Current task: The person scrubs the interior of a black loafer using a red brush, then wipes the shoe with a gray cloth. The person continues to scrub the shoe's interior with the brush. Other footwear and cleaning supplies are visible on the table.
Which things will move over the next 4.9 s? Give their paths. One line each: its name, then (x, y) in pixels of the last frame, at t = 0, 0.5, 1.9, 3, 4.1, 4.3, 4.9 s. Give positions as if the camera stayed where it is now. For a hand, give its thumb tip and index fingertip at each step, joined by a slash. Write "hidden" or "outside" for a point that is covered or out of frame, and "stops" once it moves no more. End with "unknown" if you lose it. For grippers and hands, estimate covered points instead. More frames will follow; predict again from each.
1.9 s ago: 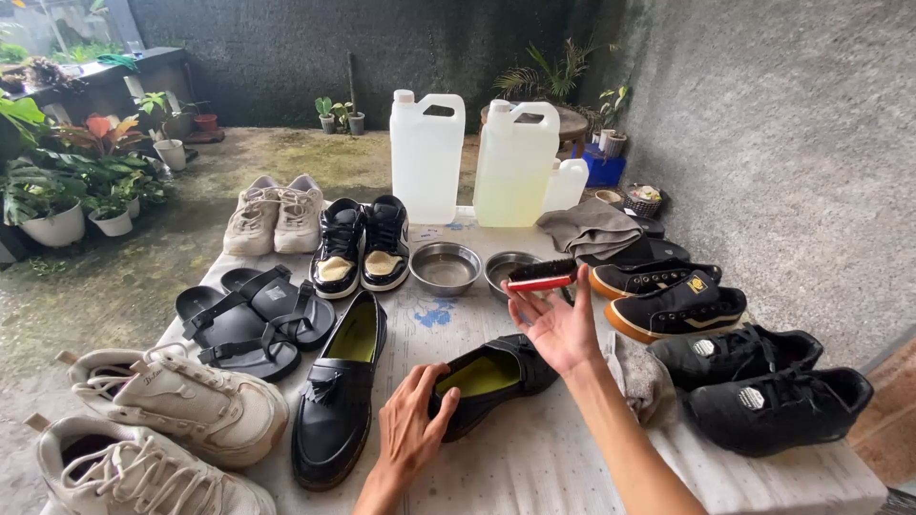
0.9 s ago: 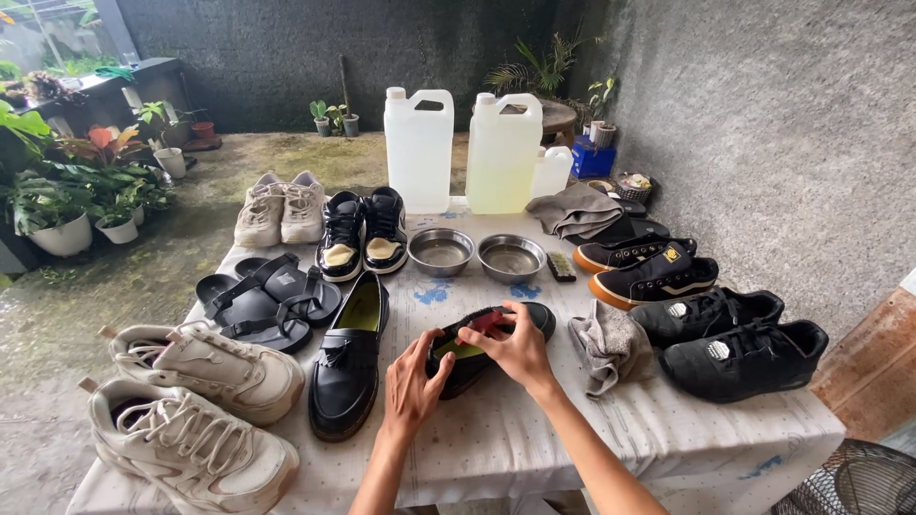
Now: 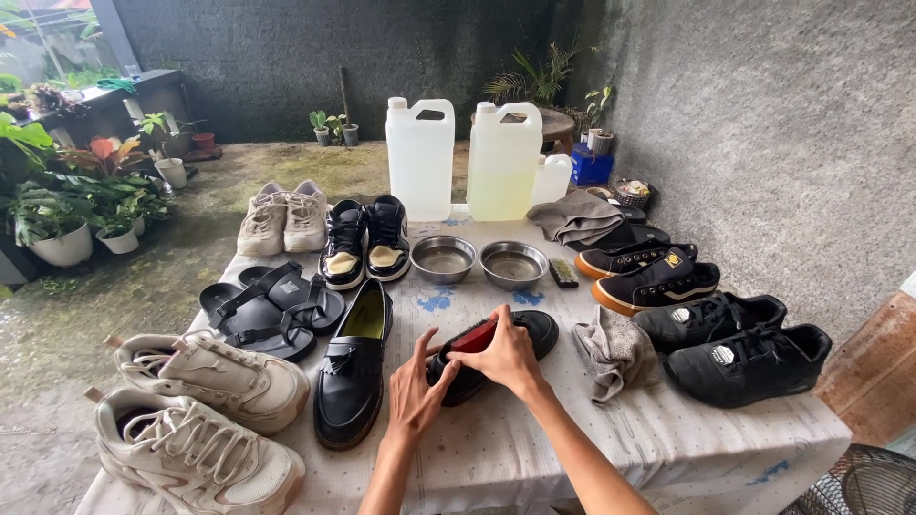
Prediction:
left hand: (455, 361)/(436, 327) (457, 360)/(444, 338) (470, 382)/(442, 333) (471, 393)/(439, 337) stops

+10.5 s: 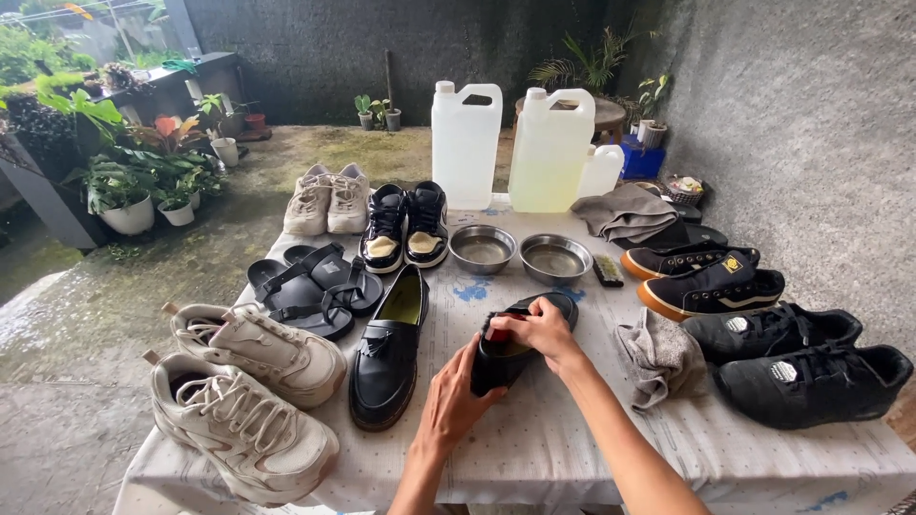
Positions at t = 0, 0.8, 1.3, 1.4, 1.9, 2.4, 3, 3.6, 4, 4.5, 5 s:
right hand: (494, 322)/(537, 317) (492, 353)/(521, 322) (492, 353)/(524, 322) (491, 353)/(526, 321) (492, 348)/(525, 318) (492, 346)/(525, 319) (490, 341)/(529, 318) (497, 344)/(529, 320) stops

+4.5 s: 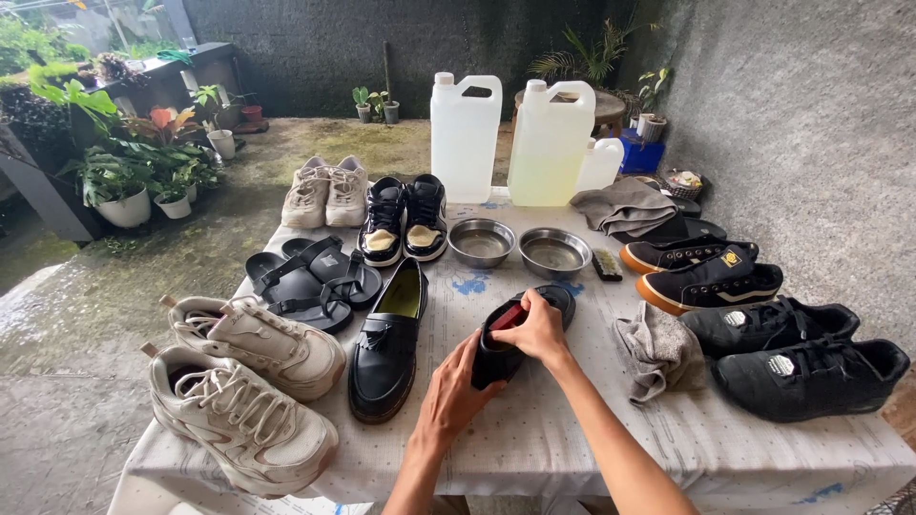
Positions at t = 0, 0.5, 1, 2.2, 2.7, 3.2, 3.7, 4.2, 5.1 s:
black tassel loafer: (520, 335) (521, 333) (523, 331) (537, 330) (542, 332) (538, 331) (548, 335) (555, 338) (561, 343)
red brush with black bristles: (508, 318) (507, 321) (517, 323) (547, 338) (543, 346) (543, 355) (554, 363) (561, 401) (578, 406)
left hand: (502, 384)/(478, 328) (501, 383)/(480, 329) (499, 386)/(488, 331) (499, 383)/(515, 349) (508, 388)/(520, 348) (519, 400)/(520, 325) (523, 401)/(535, 329) (534, 407)/(551, 342) (533, 411)/(553, 346)
right hand: (492, 335)/(526, 313) (498, 336)/(528, 310) (514, 338)/(544, 321) (532, 360)/(569, 341) (543, 373)/(549, 325) (549, 375)/(539, 330) (566, 376)/(551, 336) (578, 416)/(552, 363) (562, 416)/(568, 384)

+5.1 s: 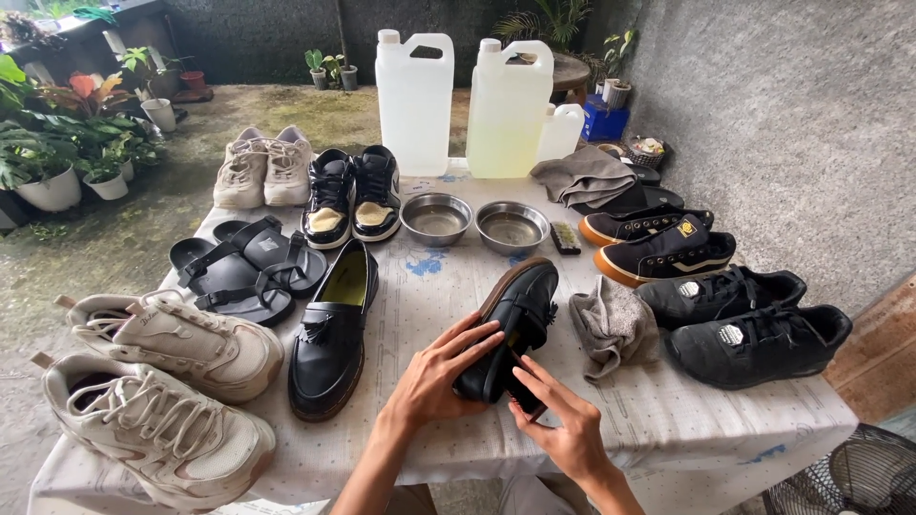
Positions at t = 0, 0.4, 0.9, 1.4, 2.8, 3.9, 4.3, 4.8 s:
right hand: (512, 403)/(516, 372) (515, 405)/(517, 376) (513, 393)/(516, 360) (516, 414)/(521, 359) (512, 413)/(513, 382) (556, 388)/(511, 374) (554, 395)/(507, 379) (540, 392)/(507, 376)

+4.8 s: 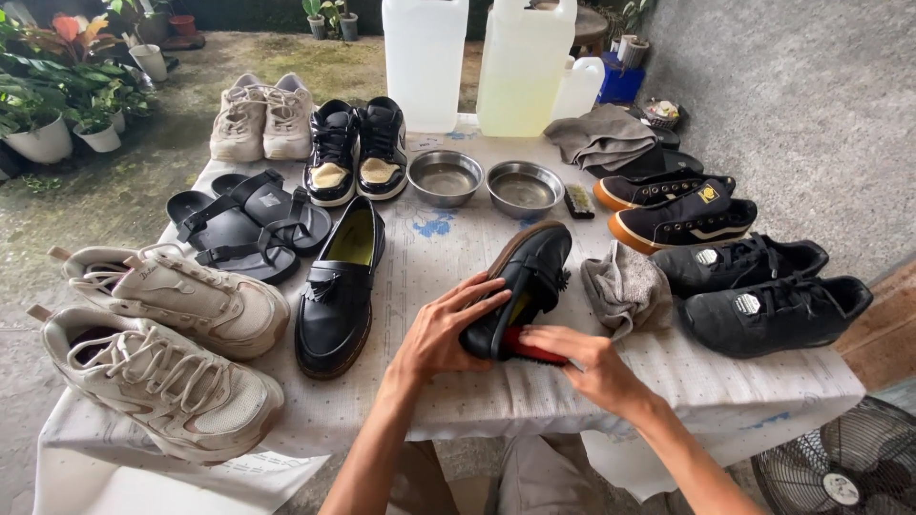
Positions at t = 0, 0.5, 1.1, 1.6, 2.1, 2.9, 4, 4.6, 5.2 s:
red brush with black bristles: (535, 345) (532, 330) (522, 343) (524, 346) (530, 340) (536, 329) (538, 320) (540, 307) (534, 311)
left hand: (491, 369)/(510, 295) (492, 359)/(503, 287) (498, 350)/(499, 282) (497, 354)/(502, 286) (504, 354)/(501, 286) (502, 351)/(501, 284) (505, 349)/(499, 283) (502, 344)/(495, 277) (506, 349)/(502, 286)
right hand: (552, 357)/(520, 340) (555, 342)/(522, 324) (533, 364)/(516, 328) (519, 364)/(517, 337) (531, 362)/(521, 337) (537, 348)/(528, 322) (542, 342)/(529, 318) (535, 330)/(530, 301) (533, 338)/(528, 308)

